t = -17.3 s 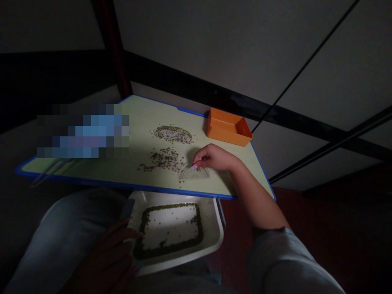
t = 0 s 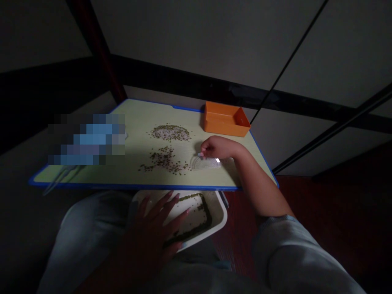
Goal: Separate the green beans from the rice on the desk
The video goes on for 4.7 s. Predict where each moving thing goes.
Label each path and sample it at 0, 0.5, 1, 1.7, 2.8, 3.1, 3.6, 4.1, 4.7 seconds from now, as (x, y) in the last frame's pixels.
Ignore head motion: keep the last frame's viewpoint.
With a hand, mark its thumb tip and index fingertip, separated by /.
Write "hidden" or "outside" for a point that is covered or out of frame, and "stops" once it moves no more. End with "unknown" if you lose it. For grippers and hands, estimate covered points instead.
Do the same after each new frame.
white plastic tub with green beans: (180, 218) (180, 219) (180, 221) (179, 222) (177, 235) stops
left hand: (175, 240)/(189, 214) (173, 249)/(168, 198) (174, 228)/(155, 191) (164, 212)/(156, 190) (177, 215)/(166, 190) (169, 206)/(167, 193) (166, 213)/(161, 192) (167, 215)/(160, 193) (166, 219)/(162, 194)

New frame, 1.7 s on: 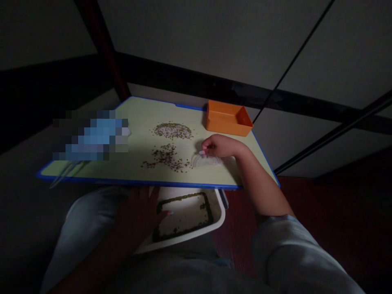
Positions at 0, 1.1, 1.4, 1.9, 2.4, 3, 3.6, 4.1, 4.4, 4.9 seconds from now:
white plastic tub with green beans: (179, 218) (178, 231) (178, 230) (177, 230) (177, 231) (177, 231) (178, 234) (180, 231) stops
left hand: (166, 208)/(158, 186) (178, 211)/(167, 187) (170, 203)/(168, 189) (167, 209)/(163, 189) (169, 211)/(162, 190) (167, 215)/(163, 190) (161, 214)/(159, 191) (167, 217)/(167, 189) (166, 214)/(161, 186) (166, 212)/(162, 185)
right hand: (208, 154)/(206, 158) (206, 153)/(205, 158) (204, 152)/(207, 157) (204, 151)/(205, 155) (201, 150)/(206, 154) (200, 151)/(207, 154) (200, 153)/(205, 156) (199, 152)/(204, 155) (199, 152)/(205, 155) (202, 153)/(204, 157)

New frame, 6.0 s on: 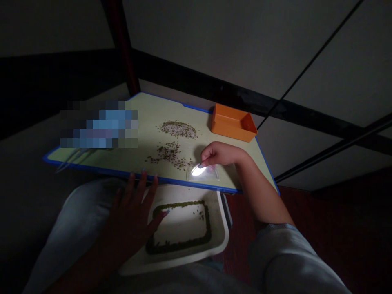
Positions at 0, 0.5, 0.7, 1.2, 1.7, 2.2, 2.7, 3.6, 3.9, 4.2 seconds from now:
clear plastic protractor: (203, 171) (203, 165) (204, 164) (199, 173) (202, 165) (201, 164) (199, 164) stops
right hand: (201, 168)/(208, 168) (202, 161)/(209, 164) (202, 160)/(208, 163) (196, 169)/(204, 170) (201, 161)/(206, 164) (199, 159)/(205, 162) (198, 159)/(203, 162) (194, 161)/(200, 164) stops

